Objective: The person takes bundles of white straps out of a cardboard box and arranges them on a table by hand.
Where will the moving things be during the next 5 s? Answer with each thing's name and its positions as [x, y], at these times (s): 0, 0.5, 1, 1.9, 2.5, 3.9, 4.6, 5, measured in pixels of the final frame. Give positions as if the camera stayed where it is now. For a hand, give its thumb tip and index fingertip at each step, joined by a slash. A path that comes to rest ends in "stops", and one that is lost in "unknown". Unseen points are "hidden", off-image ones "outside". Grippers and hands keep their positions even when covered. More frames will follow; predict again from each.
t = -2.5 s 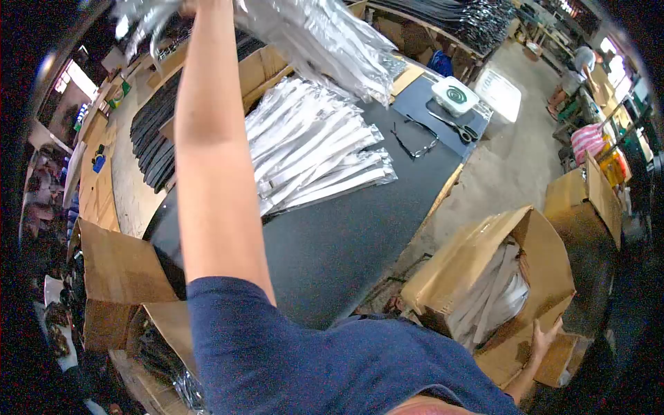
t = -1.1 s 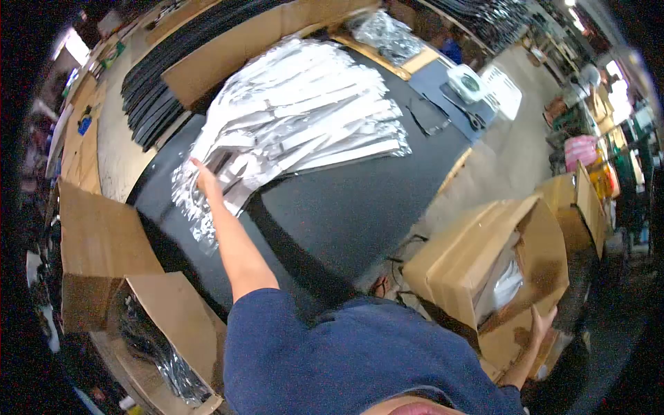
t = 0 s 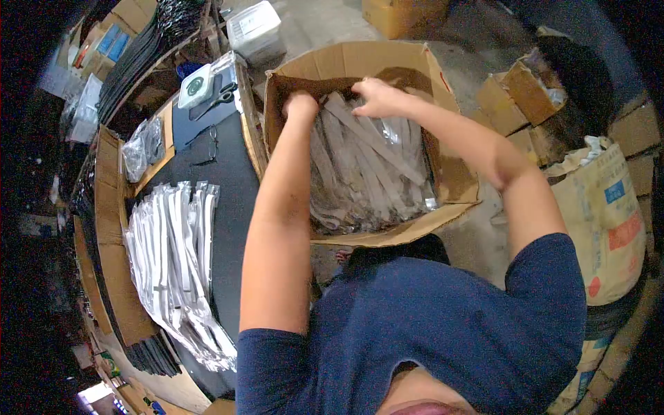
bundle of white straps in plastic sleeves: [363, 158] [361, 160] [356, 161] [356, 157] [349, 158] [346, 148] [346, 138] [345, 140]
left hand: [309, 102]/[305, 96] [314, 119]/[310, 112] [313, 116]/[310, 112] [317, 118]/[309, 108] [312, 105]/[301, 102] [333, 108]/[329, 104] [328, 99]/[328, 95] [332, 122]/[330, 124]
right hand: [356, 115]/[358, 94] [329, 119]/[346, 108] [324, 122]/[326, 127] [320, 122]/[318, 130] [319, 121]/[318, 129] [345, 117]/[339, 114] [343, 89]/[337, 92] [355, 97]/[345, 102]

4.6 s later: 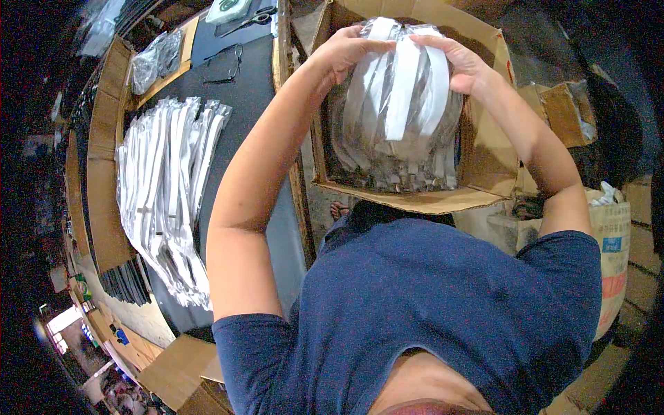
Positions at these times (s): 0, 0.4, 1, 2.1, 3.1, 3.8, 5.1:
bundle of white straps in plastic sleeves: [399, 88] [398, 90] [398, 96] [413, 103] [406, 138] [395, 137] [395, 88]
left hand: [395, 42]/[391, 39] [390, 66]/[384, 69] [411, 65]/[409, 89] [454, 131]/[439, 129] [402, 83]/[408, 119] [412, 84]/[405, 112] [351, 26]/[396, 34]
right hand: [414, 38]/[403, 39] [426, 51]/[410, 52] [425, 97]/[415, 80] [439, 146]/[436, 121] [440, 209]/[428, 172] [435, 214]/[426, 179] [417, 203]/[408, 165]

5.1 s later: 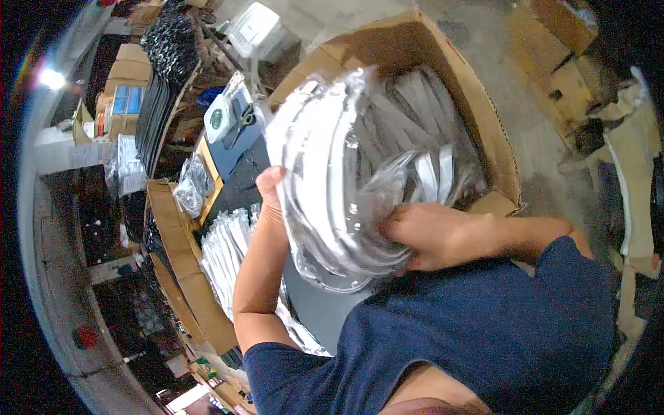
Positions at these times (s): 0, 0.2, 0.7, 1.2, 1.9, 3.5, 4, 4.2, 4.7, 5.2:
bundle of white straps in plastic sleeves: [334, 187] [338, 186] [363, 179] [352, 175] [353, 164] [310, 118] [248, 128] [219, 201] [194, 322] [179, 279]
left hand: [264, 172]/[311, 126] [283, 177]/[317, 137] [295, 199]/[309, 161] [297, 229]/[261, 186] [238, 210]/[225, 177] [170, 154]/[181, 130] unknown
right hand: [407, 265]/[388, 235] [404, 260]/[396, 211] [317, 175]/[307, 169] [277, 217]/[267, 193] [279, 217]/[271, 196] [119, 213]/[139, 101] [325, 17]/outside unknown

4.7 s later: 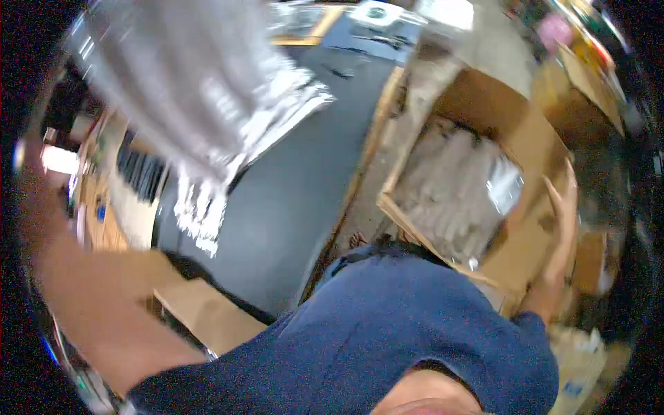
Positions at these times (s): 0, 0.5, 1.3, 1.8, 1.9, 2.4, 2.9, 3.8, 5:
bundle of white straps in plastic sleeves: [182, 83] [219, 41] [220, 127] [229, 121] [242, 115] stops
left hand: outside outside [179, 173]/[172, 175] [192, 182]/[184, 177] [190, 181]/[183, 174] [384, 61]/[389, 56] [493, 164]/[481, 141] [486, 171]/[470, 153] [494, 178]/[482, 148]

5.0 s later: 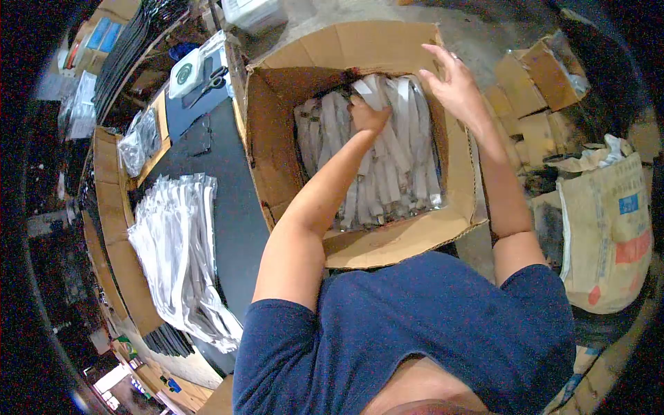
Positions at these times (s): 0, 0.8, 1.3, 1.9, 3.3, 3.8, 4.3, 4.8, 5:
bundle of white straps in plastic sleeves: [386, 145] [385, 144] [381, 143] [386, 140] [291, 181] [179, 303] [151, 342] [192, 297] [225, 293]
left hand: [389, 108]/[353, 94] [373, 108]/[351, 105] [370, 95]/[356, 97] [367, 92]/[368, 100] [236, 95]/[255, 39] unknown
right hand: [423, 71]/[427, 44] [387, 76]/[390, 70] [367, 76]/[395, 77] [381, 67]/[391, 67] outside unknown

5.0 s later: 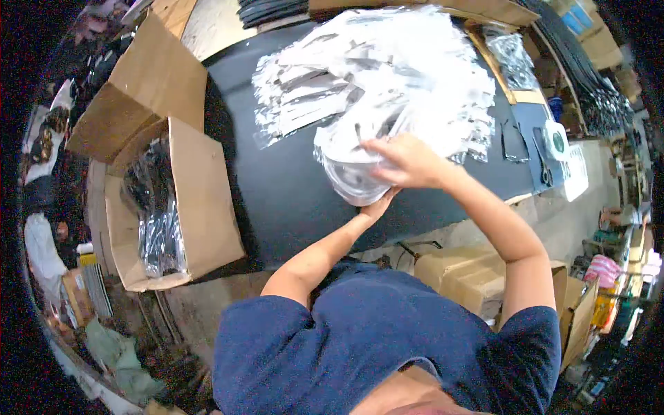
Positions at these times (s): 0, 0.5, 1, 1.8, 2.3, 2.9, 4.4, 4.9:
bundle of white straps in plastic sleeves: [379, 140] [367, 160] [374, 176] [375, 182] [371, 191] [373, 194] hidden [382, 132]
left hand: [398, 186]/[383, 163] [376, 238]/[386, 239] [328, 118]/[327, 128] [332, 134]/[339, 144] [341, 150]/[354, 141] [346, 158]/[358, 137] unknown
right hand: [380, 173]/[367, 144] [368, 197]/[354, 169] [355, 118]/[349, 127] [344, 134]/[341, 138] [337, 169]/[334, 164] [344, 187]/[364, 172] unknown

